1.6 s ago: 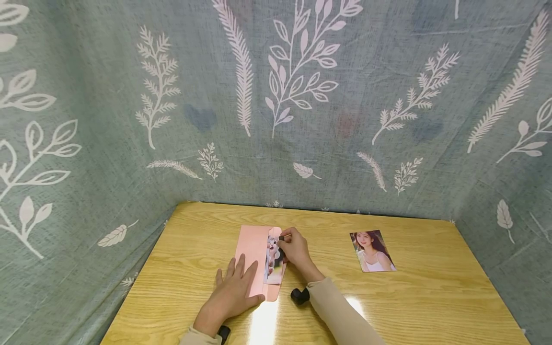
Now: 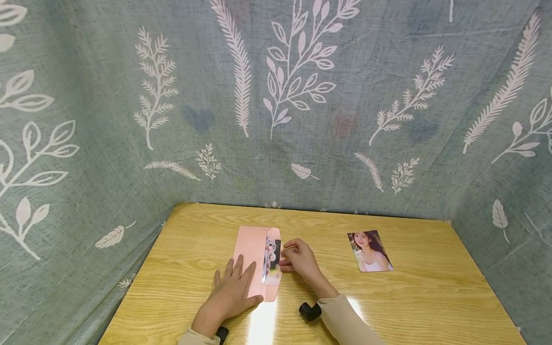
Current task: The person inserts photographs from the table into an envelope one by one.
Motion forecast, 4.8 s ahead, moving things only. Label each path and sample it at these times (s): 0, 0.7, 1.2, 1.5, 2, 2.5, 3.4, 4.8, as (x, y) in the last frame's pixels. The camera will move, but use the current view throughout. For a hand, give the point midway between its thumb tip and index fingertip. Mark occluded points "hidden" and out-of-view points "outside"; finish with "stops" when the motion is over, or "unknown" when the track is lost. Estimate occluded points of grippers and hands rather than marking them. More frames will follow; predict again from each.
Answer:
right hand: (277, 249) (273, 248) (270, 248) (267, 249) (265, 249) (263, 250) (274, 249) (362, 226)

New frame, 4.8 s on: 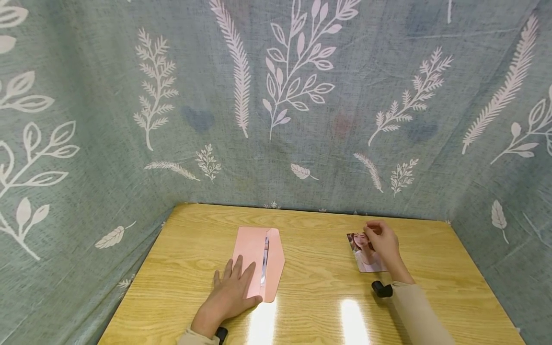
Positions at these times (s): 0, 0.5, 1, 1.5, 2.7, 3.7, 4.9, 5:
portrait photo of a woman: (366, 252) (366, 252) (367, 251) (368, 251) (358, 250) (338, 251) (306, 249) (303, 249)
right hand: (361, 226) (368, 228) (367, 235) (368, 235) (369, 233) (348, 232) (315, 230) (313, 230)

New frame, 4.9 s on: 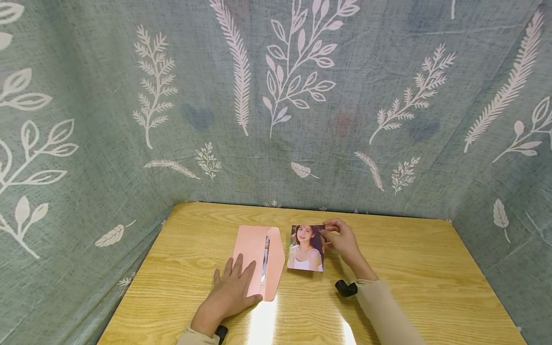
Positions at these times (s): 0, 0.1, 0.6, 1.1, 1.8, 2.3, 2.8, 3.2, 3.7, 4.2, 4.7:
portrait photo of a woman: (306, 248) (303, 248) (294, 248) (286, 251) (280, 254) (277, 255) (276, 257) stops
right hand: (316, 229) (313, 229) (304, 229) (296, 233) (288, 235) (283, 236) (278, 237) (276, 238) (272, 238) (274, 238) (278, 242)

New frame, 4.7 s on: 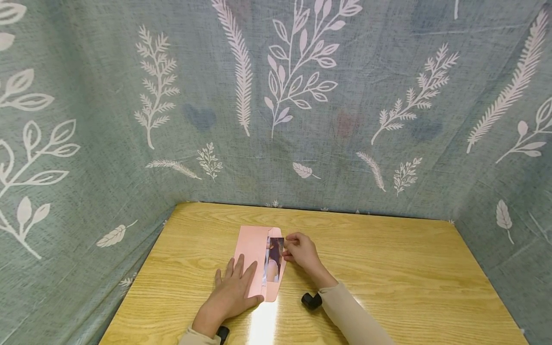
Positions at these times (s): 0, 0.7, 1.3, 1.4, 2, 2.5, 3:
right hand: (280, 243) (278, 245) (274, 245) (273, 245) (270, 245) stops

